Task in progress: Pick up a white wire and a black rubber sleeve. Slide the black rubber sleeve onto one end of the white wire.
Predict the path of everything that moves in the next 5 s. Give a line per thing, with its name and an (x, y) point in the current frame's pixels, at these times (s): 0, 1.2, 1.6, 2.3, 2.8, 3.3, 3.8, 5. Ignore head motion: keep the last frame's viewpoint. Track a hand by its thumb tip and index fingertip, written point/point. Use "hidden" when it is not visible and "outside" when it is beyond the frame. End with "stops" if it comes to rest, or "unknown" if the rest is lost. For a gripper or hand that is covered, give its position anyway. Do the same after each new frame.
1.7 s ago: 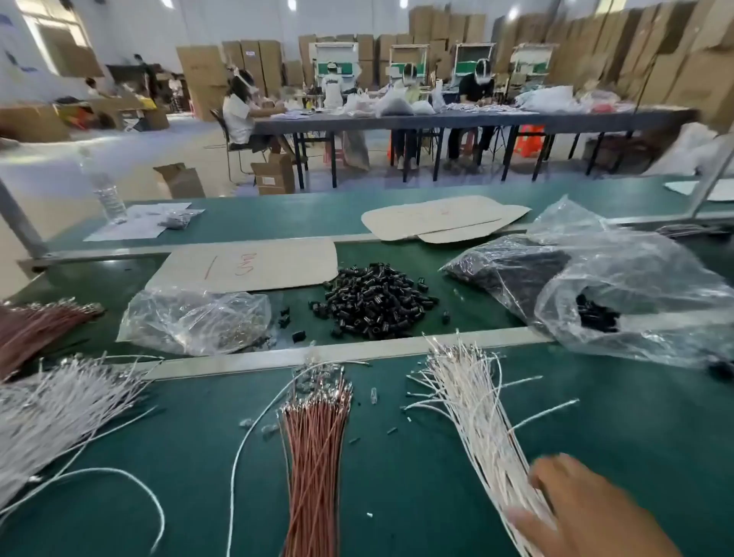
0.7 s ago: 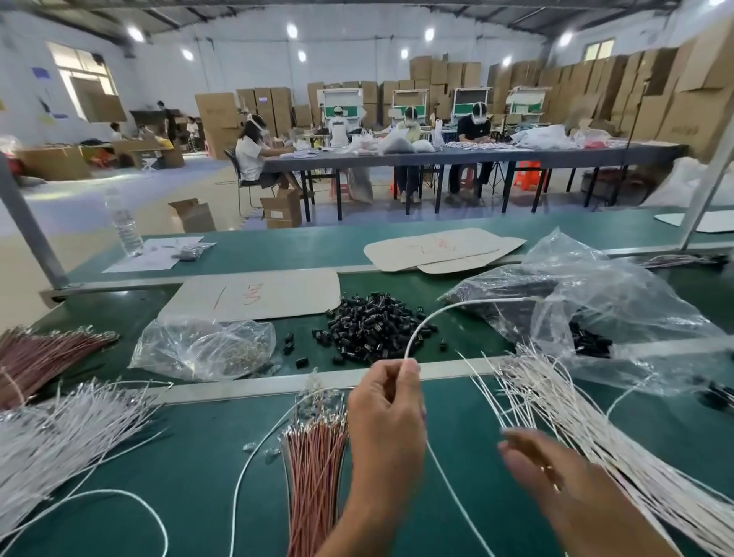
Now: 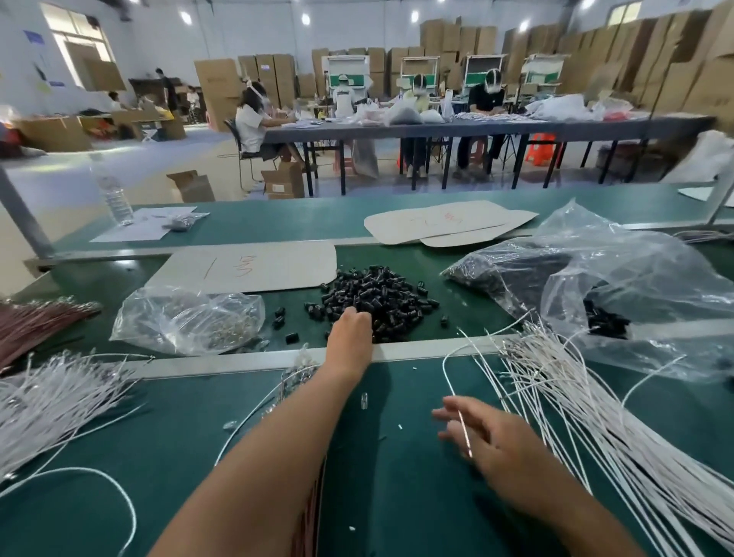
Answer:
single white wire: (445, 363) (458, 412) (459, 415) (471, 415) (364, 410) (242, 443) (258, 450) (256, 470)
black rubber sleeve: (351, 315) (356, 434) (365, 440) (378, 447) (424, 408) (266, 413) (291, 419) (352, 444)
single reddish-brown wire: hidden hidden hidden hidden hidden (305, 530) (326, 513) (417, 469)
left hand: (353, 329)/(362, 337) (347, 444)/(350, 423) (361, 446)/(362, 429) (368, 456)/(374, 438) (215, 401)/(213, 405) (282, 411)/(289, 401) (307, 424)/(310, 413) (350, 449)/(360, 429)
right hand: (455, 425)/(440, 418) (390, 435)/(387, 446) (389, 439)/(387, 448) (393, 437)/(378, 413) (422, 407)/(422, 406) (319, 550)/(306, 542) (332, 503)/(329, 504) (369, 436)/(366, 433)

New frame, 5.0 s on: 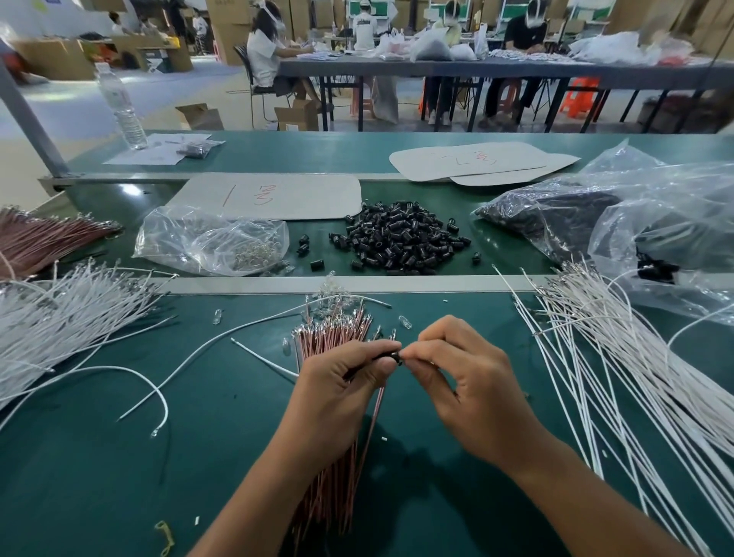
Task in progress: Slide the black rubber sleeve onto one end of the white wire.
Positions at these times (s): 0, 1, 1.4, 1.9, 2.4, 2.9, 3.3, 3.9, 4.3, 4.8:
single white wire: (294, 374) (299, 377) (351, 367) (288, 400) (287, 427) (285, 421) (264, 453) (244, 455) (235, 455) (239, 449)
black rubber sleeve: (391, 358) (404, 367) (439, 344) (369, 358) (392, 374) (376, 366) (380, 370) (377, 361) (367, 355) (373, 364)
single reddish-brown wire: (459, 385) (461, 382) (375, 340) (297, 400) (304, 397) (296, 401) (302, 403) (299, 414) (291, 417) (298, 409)
small transparent tube: (405, 322) (405, 322) (405, 322) (405, 322) (405, 322) (405, 322) (405, 322) (405, 322) (407, 324) (450, 324)
left hand: (389, 363)/(400, 344) (391, 359)/(390, 370) (300, 330)/(298, 347) (388, 356)/(395, 348) (412, 376)/(409, 367) (396, 364)/(396, 367) (404, 365)/(403, 367) (402, 357)/(402, 363) (392, 350)/(397, 358) (398, 358)/(399, 368)
right hand: (410, 351)/(405, 349) (396, 366)/(392, 352) (432, 344)/(432, 340) (429, 363)/(426, 348) (414, 369)/(408, 354) (447, 362)/(441, 360) (429, 368)/(426, 362) (412, 306)/(405, 286) (393, 322)/(385, 302) (426, 332)/(415, 322)

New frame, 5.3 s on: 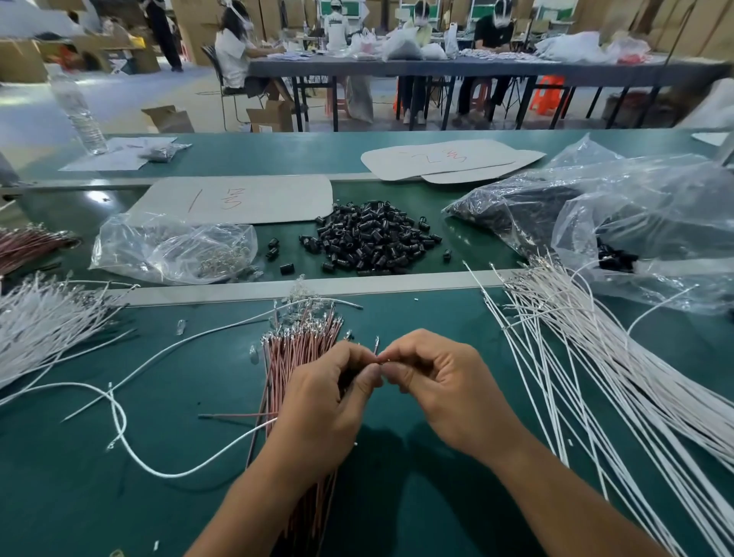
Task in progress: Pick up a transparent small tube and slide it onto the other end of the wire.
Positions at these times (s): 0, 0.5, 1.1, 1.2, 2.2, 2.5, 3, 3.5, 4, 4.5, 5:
single white wire: (211, 459) (215, 451) (215, 454) (215, 454) (212, 457) (209, 460) (208, 463) (208, 461) (215, 461) (230, 497) (234, 494)
black rubber sleeve: (350, 374) (350, 373) (346, 371) (345, 373) (341, 379) (339, 382) (339, 385) (339, 385) (342, 383) (369, 377) (373, 377)
single reddish-brown wire: (273, 415) (277, 412) (274, 414) (274, 415) (268, 416) (263, 415) (262, 424) (262, 423) (268, 418) (268, 452) (269, 457)
small transparent tube: (381, 361) (406, 347) (390, 355) (392, 356) (389, 364) (386, 364) (386, 368) (384, 370) (386, 363) (373, 340) (377, 342)
left hand: (378, 368)/(381, 370) (377, 366)/(379, 371) (376, 363)/(383, 364) (378, 365)/(384, 366) (383, 371)/(388, 372) (380, 372)/(387, 373) (377, 371)/(389, 370) (375, 369)/(388, 369) (381, 363)/(392, 367) (369, 352)/(377, 352) (371, 351)/(382, 352)
right hand: (382, 369)/(378, 364) (408, 340)/(401, 346) (399, 355)/(385, 334) (396, 354)/(385, 335) (392, 361)/(390, 359) (390, 362)/(390, 358) (391, 357)/(391, 352) (394, 354)/(391, 353) (383, 355)/(384, 349) (376, 361)/(365, 356) (379, 355)/(377, 357)

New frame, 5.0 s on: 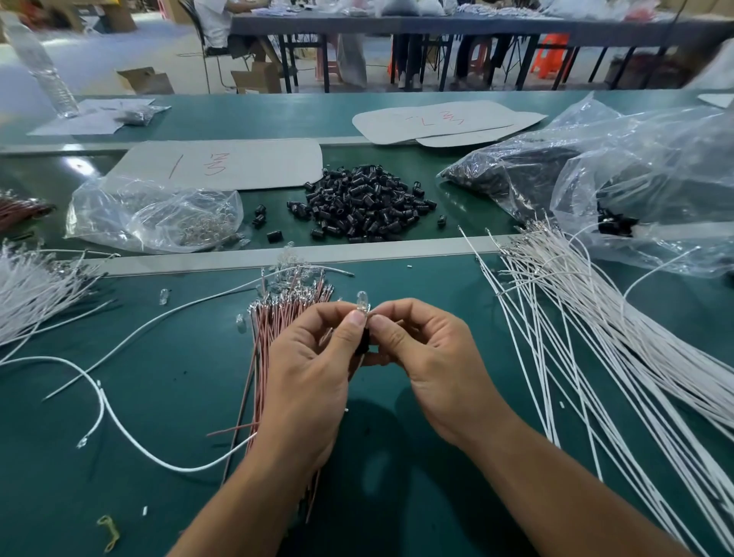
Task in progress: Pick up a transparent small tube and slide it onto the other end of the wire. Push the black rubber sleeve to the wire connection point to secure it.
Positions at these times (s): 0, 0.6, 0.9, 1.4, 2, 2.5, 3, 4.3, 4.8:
single white wire: (218, 462) (216, 467) (218, 467) (216, 469) (215, 441) (223, 420) (220, 398) (226, 408) (224, 417)
black rubber sleeve: (362, 342) (365, 347) (366, 348) (356, 342) (359, 349) (360, 366) (356, 389) (387, 334) (376, 322)
small transparent tube: (362, 301) (370, 306) (372, 307) (356, 299) (368, 306) (380, 323) (387, 355) (404, 326) (393, 315)
left hand: (360, 315)/(372, 316) (368, 323)/(378, 319) (370, 322)/(379, 321) (358, 316)/(366, 311) (366, 321)/(372, 318) (373, 337)/(382, 342) (378, 361)/(384, 368) (383, 342)/(384, 349) (366, 336)/(383, 328)
right hand: (370, 320)/(366, 322) (369, 328)/(370, 328) (371, 329)/(371, 330) (366, 327)/(367, 313) (371, 334)/(366, 328) (370, 352)/(378, 347) (375, 374)/(366, 347) (391, 335)/(382, 307) (394, 324)/(372, 309)

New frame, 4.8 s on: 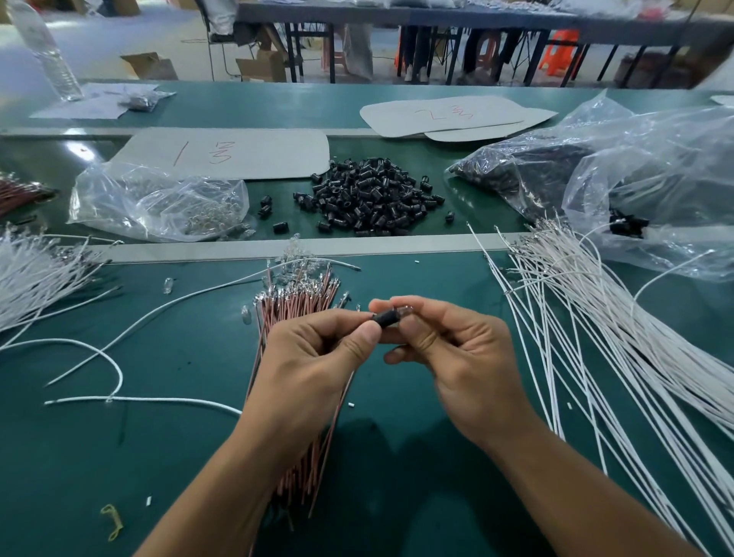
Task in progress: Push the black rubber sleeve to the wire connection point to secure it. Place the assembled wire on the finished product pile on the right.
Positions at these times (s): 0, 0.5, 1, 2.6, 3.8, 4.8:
bundle of white wires: (617, 334) (617, 334) (612, 350) (532, 332) stops
single white wire: (232, 409) (218, 423) (196, 428) hidden hidden hidden
black rubber sleeve: (388, 317) (383, 306) (348, 293) (689, 281) (672, 282) (672, 282)
small transparent tube: (405, 310) (396, 297) (368, 283) hidden hidden hidden
single white wire: hidden hidden hidden hidden (523, 179) (399, 274)
left hand: (377, 331)/(394, 324) (371, 318)/(386, 313) (340, 308)/(355, 320) (365, 322)/(361, 335) (378, 210)/(400, 218) (334, 317)/(330, 345)
right hand: (404, 319)/(383, 304) (403, 304)/(398, 276) (523, 315)/(609, 292) (691, 297)/(697, 300) (508, 227)/(475, 202) (510, 251)/(515, 236)

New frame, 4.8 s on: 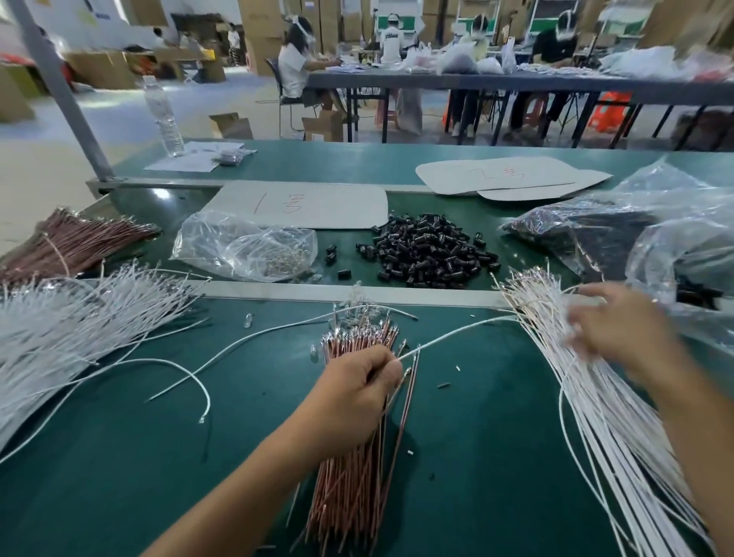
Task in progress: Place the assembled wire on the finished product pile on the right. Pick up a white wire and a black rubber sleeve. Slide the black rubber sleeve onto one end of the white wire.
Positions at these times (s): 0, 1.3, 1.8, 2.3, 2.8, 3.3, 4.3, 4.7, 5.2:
single white wire: (461, 328) (480, 337) (483, 344) (484, 348) (481, 352) (477, 354) (394, 367) (350, 379) (299, 365)
black rubber sleeve: (374, 373) (372, 369) (385, 379) (397, 390) (403, 389) (410, 389) (426, 369) (404, 379) (347, 352)
left hand: (398, 364)/(393, 389) (390, 375)/(399, 355) (393, 389)/(405, 358) (398, 395)/(412, 353) (409, 399)/(408, 388) (403, 390)/(423, 377) (266, 327)/(255, 314) (395, 380)/(410, 372) (339, 355)/(352, 347)
right hand: (568, 312)/(573, 297) (432, 372)/(419, 366) (428, 379)/(418, 373) (425, 382)/(417, 384) (419, 386)/(414, 384) (409, 396)/(405, 370) (437, 363)/(432, 358) (418, 368)/(415, 362) (423, 369)/(413, 344)

